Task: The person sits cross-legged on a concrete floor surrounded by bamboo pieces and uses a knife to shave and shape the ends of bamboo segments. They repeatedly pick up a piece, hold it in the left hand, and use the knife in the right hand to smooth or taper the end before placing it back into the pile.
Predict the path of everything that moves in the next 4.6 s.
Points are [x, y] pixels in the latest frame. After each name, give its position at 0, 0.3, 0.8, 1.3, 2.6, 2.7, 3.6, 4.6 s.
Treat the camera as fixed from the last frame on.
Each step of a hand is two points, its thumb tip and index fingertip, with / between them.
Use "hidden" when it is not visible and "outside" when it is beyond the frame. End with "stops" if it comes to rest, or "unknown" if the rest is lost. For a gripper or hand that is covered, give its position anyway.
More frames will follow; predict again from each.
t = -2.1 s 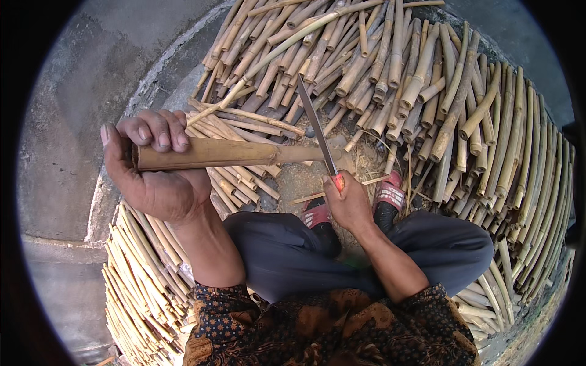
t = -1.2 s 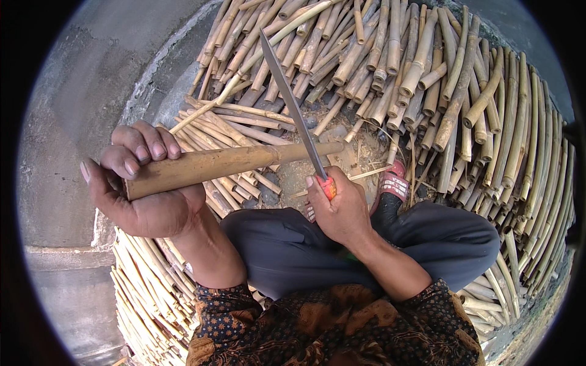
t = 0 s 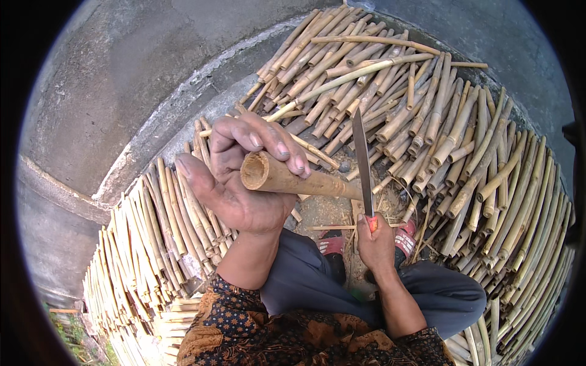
long knife with red-orange handle: [364, 169] [359, 168] [339, 167] [351, 172] [333, 159] [337, 172] [371, 217] [370, 197]
tan bamboo segment: [307, 181] [300, 171] [308, 179] [317, 178] [318, 189] [317, 188] [294, 159] [297, 162]
left hand: [170, 163]/[252, 146] [196, 121]/[253, 133] [196, 116]/[241, 148] [194, 108]/[240, 148] [185, 114]/[235, 174] [186, 113]/[234, 173] [194, 90]/[210, 96] [202, 98]/[208, 107]
right hand: [358, 217]/[364, 225] [355, 218]/[361, 225] [341, 215]/[348, 224] [350, 221]/[356, 226] [347, 234]/[356, 236] [348, 227]/[357, 230] [370, 241]/[375, 243] [374, 235]/[378, 240]

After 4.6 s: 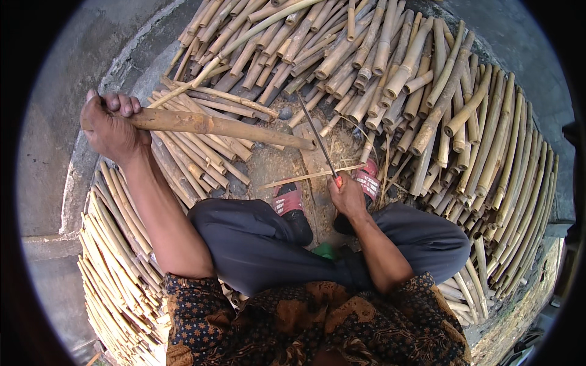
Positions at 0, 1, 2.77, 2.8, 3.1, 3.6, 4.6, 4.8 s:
long knife with red-orange handle: [320, 142] [324, 158] stops
left hand: [94, 94]/[103, 101] [100, 107]/[108, 114] [96, 99]/[102, 102] [95, 100]/[103, 101] [92, 101]/[98, 108] [92, 99]/[99, 107] [88, 102]/[96, 105] [88, 105]/[100, 100]

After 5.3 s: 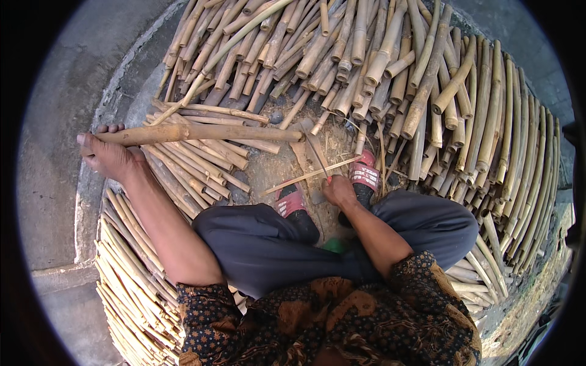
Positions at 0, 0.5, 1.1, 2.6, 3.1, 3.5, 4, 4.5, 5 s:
long knife with red-orange handle: [316, 153] [317, 154] [319, 152] [327, 156] [325, 157] [326, 157] [324, 160] [326, 162] [325, 166]
tan bamboo segment: [197, 132] [197, 128] [193, 125] [147, 243] hidden hidden hidden hidden hidden
left hand: [83, 138]/[93, 136] [82, 136]/[95, 128] [82, 130]/[94, 121] [126, 220]/[133, 228] [211, 347]/[216, 350] [219, 330]/[221, 335] [182, 322]/[180, 329] [247, 87]/[248, 92] [312, 43]/[309, 59]
right hand: [326, 180]/[332, 183] [324, 179]/[330, 183] [327, 179]/[333, 183] [337, 182]/[343, 188] [331, 183]/[341, 191] [332, 183]/[341, 191] [330, 184]/[337, 189] [332, 188]/[339, 195] [328, 191]/[335, 194]

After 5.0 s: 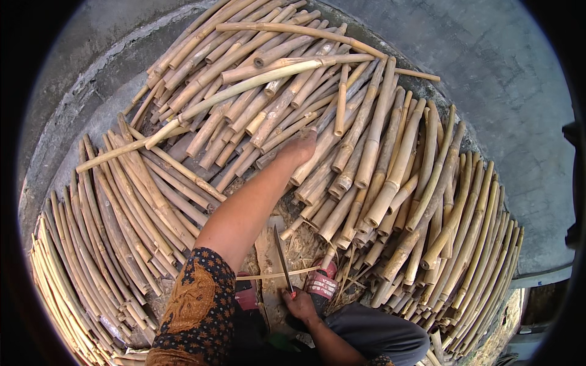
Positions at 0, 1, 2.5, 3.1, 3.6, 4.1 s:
long knife with red-orange handle: [284, 263] [283, 257] [279, 246] [249, 267] [263, 269] [288, 256]
thick gray-brown bamboo segment: [328, 139] [249, 195] outside hidden hidden hidden
left hand: [314, 130]/[301, 143] [218, 211]/[225, 224] unknown
right hand: [283, 291]/[288, 292] [281, 287]/[286, 286] [285, 297]/[291, 296] [266, 323]/[276, 319] [279, 340]/[287, 334] [286, 329]/[288, 325]

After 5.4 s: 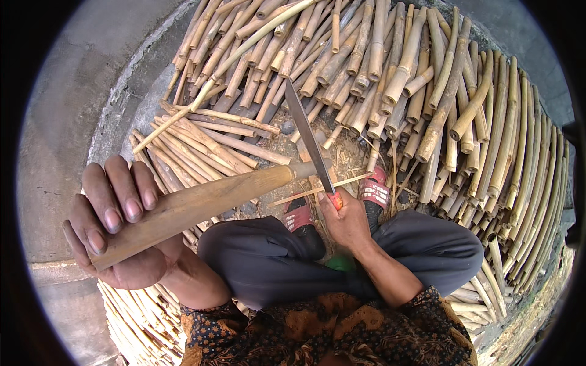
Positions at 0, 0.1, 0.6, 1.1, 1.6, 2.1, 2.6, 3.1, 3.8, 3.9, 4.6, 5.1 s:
long knife with red-orange handle: [312, 146] [298, 138] [288, 154] [302, 154] [291, 150] [283, 165] [301, 163] [266, 165] [295, 162] [281, 155] [337, 175] [336, 178]
thick gray-brown bamboo segment: [220, 198] [221, 197] [221, 209] [218, 217] [221, 214] [221, 222] [223, 225] [219, 230] [211, 231] [210, 230] [229, 124] [151, 217]
left hand: [65, 240]/[103, 253] [67, 239]/[108, 257] [60, 251]/[105, 257] [63, 243]/[107, 266] [62, 217]/[110, 262] [57, 242]/[109, 279] [62, 218]/[111, 284] [65, 226]/[115, 284] [60, 210]/[114, 271] [61, 206]/[114, 270] [271, 156]/[264, 125] [143, 206]/[154, 208]
right hand: [317, 196]/[326, 202] [313, 204]/[321, 206] [309, 201]/[318, 204] [314, 204]/[324, 208] [315, 210]/[322, 214] [307, 213]/[318, 216] [316, 211]/[326, 215] [307, 226]/[315, 222] [316, 217]/[326, 214] [313, 226]/[321, 220] [347, 204]/[353, 202] [343, 204]/[349, 202]

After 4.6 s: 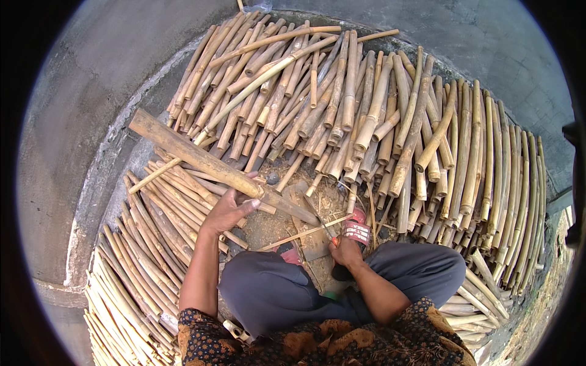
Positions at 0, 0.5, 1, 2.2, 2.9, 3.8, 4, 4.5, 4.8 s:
thick gray-brown bamboo segment: [224, 173] [146, 256] hidden hidden hidden hidden hidden hidden hidden
mottled brown bamboo segment: [317, 112] [317, 112] [317, 112] [317, 112] [301, 83] [291, 158] [296, 146] [304, 65] [302, 68]
left hand: [262, 202]/[254, 175] [139, 244]/[149, 248] [185, 364]/outside [252, 149]/[246, 144] [266, 101]/[275, 115] [256, 240]/[255, 233] [282, 225]/[279, 217] [287, 111]/[273, 105] [298, 141]/[291, 150]

